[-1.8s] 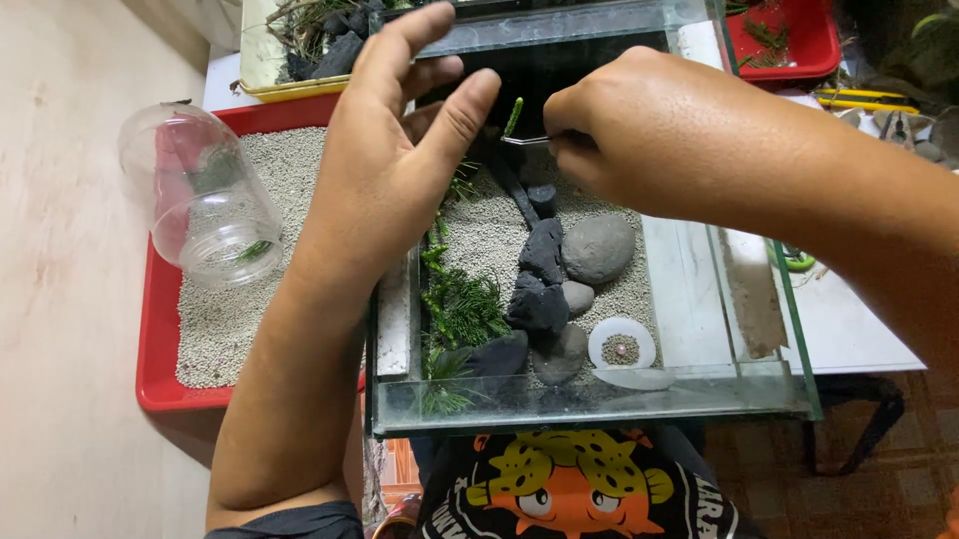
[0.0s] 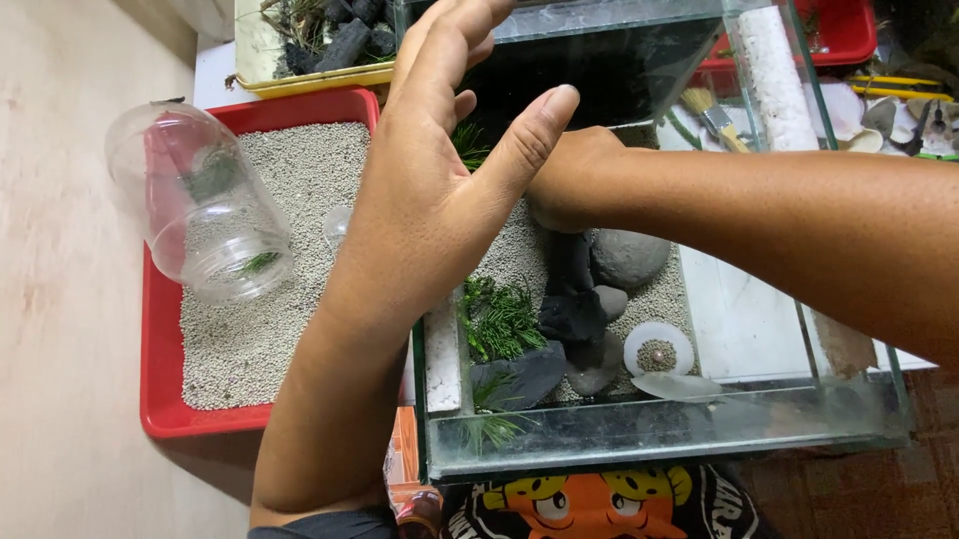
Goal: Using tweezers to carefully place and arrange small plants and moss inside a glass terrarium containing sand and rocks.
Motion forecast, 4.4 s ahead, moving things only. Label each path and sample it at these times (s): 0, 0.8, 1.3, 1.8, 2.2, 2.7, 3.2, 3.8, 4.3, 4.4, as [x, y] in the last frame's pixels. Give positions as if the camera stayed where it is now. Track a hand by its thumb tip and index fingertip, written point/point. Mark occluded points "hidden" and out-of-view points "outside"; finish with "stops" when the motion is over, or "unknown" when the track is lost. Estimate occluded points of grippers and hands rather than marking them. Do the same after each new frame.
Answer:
right hand: [558, 206]/[554, 199] [551, 198]/[547, 192] [547, 197]/[545, 191] [544, 193]/[542, 188] [542, 194]/[540, 188] [557, 193]/[556, 188] [561, 184]/[559, 180] [577, 170]/[586, 174] [583, 176]/[586, 182] [584, 177]/[589, 184]

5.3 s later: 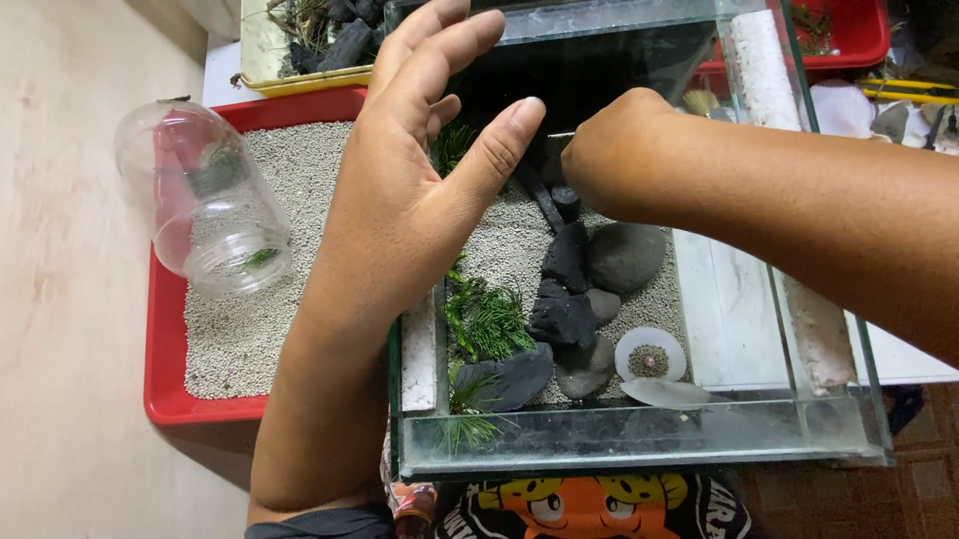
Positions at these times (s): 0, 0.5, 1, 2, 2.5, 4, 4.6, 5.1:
left hand: [527, 114]/[505, 25] [528, 118]/[507, 31] [531, 114]/[516, 27] [534, 118]/[518, 29] [524, 111]/[507, 29] [505, 113]/[489, 35] stops
right hand: [615, 188]/[610, 188] [650, 137]/[638, 137] unknown

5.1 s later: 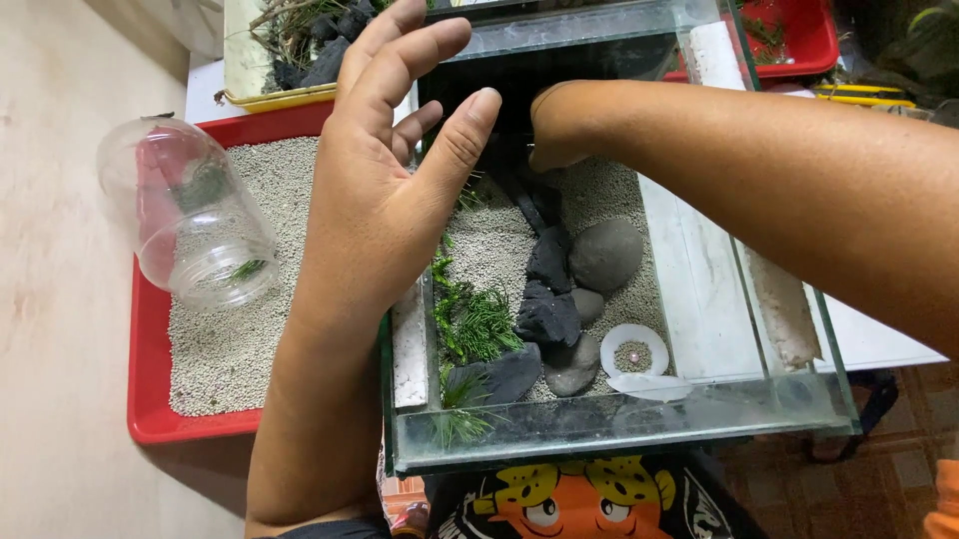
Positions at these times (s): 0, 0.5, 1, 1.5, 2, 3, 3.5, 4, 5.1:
metal tweezers: hidden hidden hidden hidden hidden hidden [665, 37] [867, 79] [831, 176]
left hand: [485, 105]/[469, 34] [484, 105]/[468, 35] [485, 107]/[471, 37] [485, 106]/[471, 36] [485, 108]/[469, 36] [484, 104]/[470, 33] [490, 97]/[479, 26] [482, 83]/[466, 15] [467, 90]/[451, 31]
right hand: [530, 178]/[555, 145] [536, 176]/[555, 158] [528, 162]/[559, 145] [536, 178]/[558, 152] [549, 173]/[563, 153] [560, 133]/[564, 128] [677, 66]/[701, 85] [920, 73]/[880, 71] [799, 178]/[782, 166]

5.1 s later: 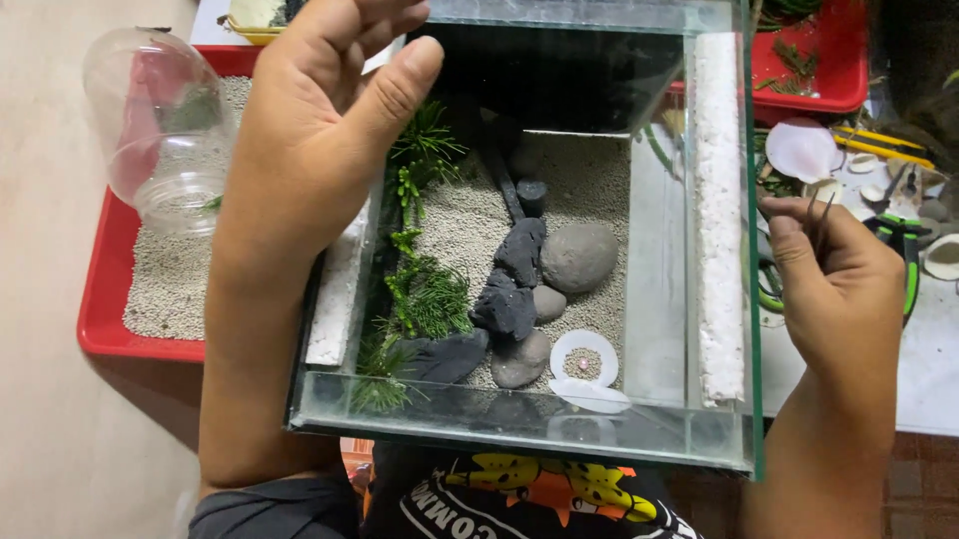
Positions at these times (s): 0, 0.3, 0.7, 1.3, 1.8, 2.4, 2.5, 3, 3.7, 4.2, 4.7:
metal tweezers: [817, 225] [851, 233] [901, 258] [889, 144] [785, 149] [669, 153] [662, 154] [669, 149] [791, 138] [724, 171] [724, 55]
left hand: [427, 55]/outside [425, 44]/outside [437, 53]/[446, 1] [452, 51]/outside [441, 62]/outside [410, 79]/[415, 9] [413, 76]/[415, 7] [430, 73]/[427, 10] [419, 82]/[418, 12] [429, 79]/[428, 10] [427, 88]/[429, 20]
right hand: [785, 220]/[771, 205] [844, 259]/[826, 216] [890, 287]/[870, 238] [859, 138]/[831, 118] [788, 162]/[782, 139] [674, 165]/[661, 139] [669, 161]/[656, 143] [702, 143]/[685, 138] [756, 142]/[770, 137] [731, 179]/[735, 172] [731, 78]/[732, 66]

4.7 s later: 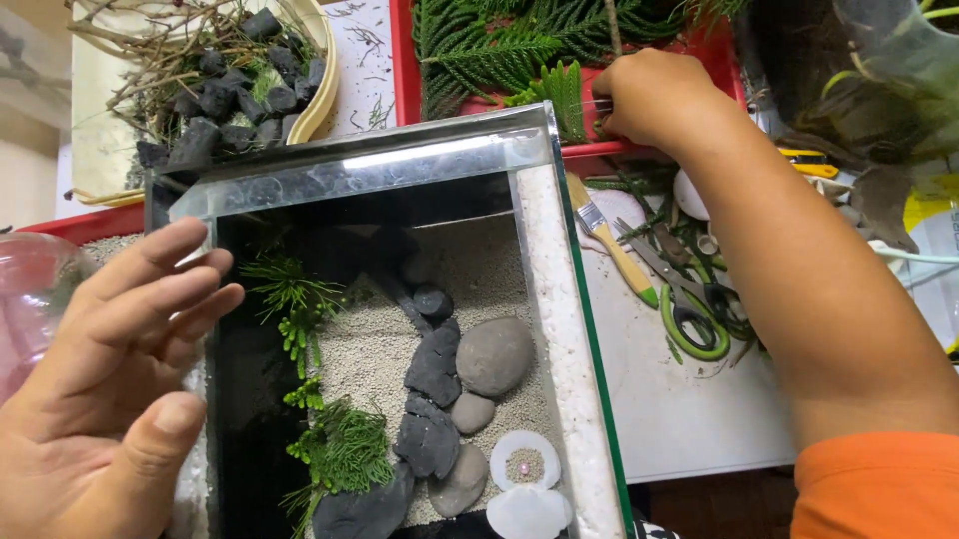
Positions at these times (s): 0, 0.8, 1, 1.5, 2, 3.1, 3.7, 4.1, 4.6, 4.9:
metal tweezers: [602, 103] [697, 34] [625, 82] [284, 308] [273, 344] [340, 304] [304, 312] [330, 363] stops
scaly green conifer sprig: hidden [613, 63] [613, 70] [152, 366] hidden [201, 361] [178, 384] [201, 383] [229, 384] [235, 385]
left hand: [184, 396]/[198, 275] [192, 405]/[212, 289] [194, 414]/[220, 299] [110, 449]/[180, 354] [160, 412]/[170, 393] [174, 422]/[180, 394] [187, 402]/[196, 379] [212, 402]/[223, 377] [240, 406]/[246, 392] [246, 407]/[252, 393]
right hand: [615, 126]/[614, 111] [629, 77]/[623, 53] [619, 66]/[606, 87] [195, 382]/[185, 331] [207, 398]/[159, 352] [269, 369]/[269, 356] [349, 345]/[334, 328] [362, 366]/[360, 341] [372, 349]/[401, 374] [367, 348]/[402, 376]

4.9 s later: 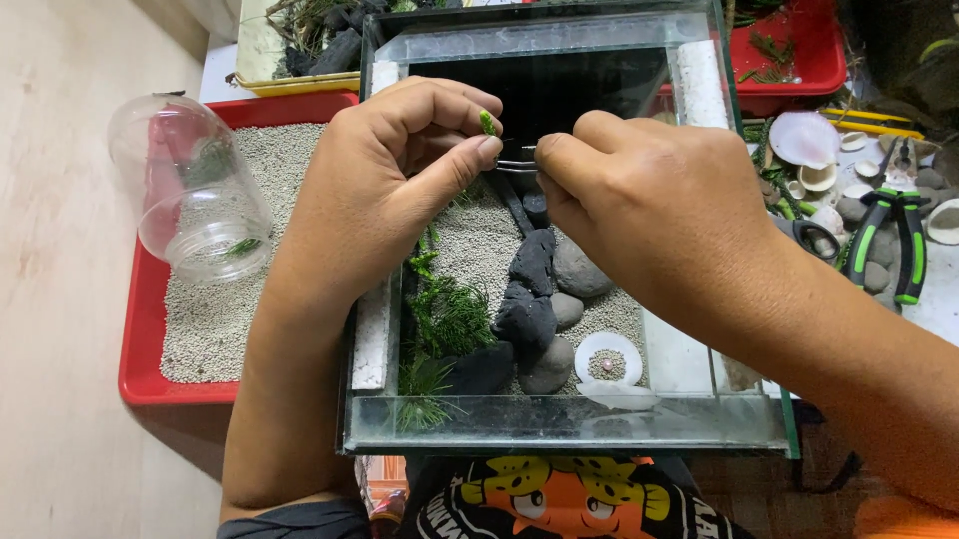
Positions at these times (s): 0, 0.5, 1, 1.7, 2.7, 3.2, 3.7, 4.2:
metal tweezers: [521, 166] [519, 169] [519, 170] [521, 170] [542, 194] stops
scaly green conifer sprig: [489, 126] [491, 129] [494, 132] [513, 157] [521, 176] [512, 167] stops
left hand: [494, 145]/[494, 140] [495, 149]/[495, 145] [498, 152]/[494, 146] [455, 102]/[450, 40] [512, 191]/[515, 183] [510, 183]/[510, 173] stops
right hand: [551, 158]/[579, 184] [545, 162]/[573, 186] [548, 165]/[576, 190] [558, 188]/[579, 196] [570, 197]/[596, 204] [572, 195]/[599, 197] [583, 202]/[590, 189] [574, 197]/[598, 195]

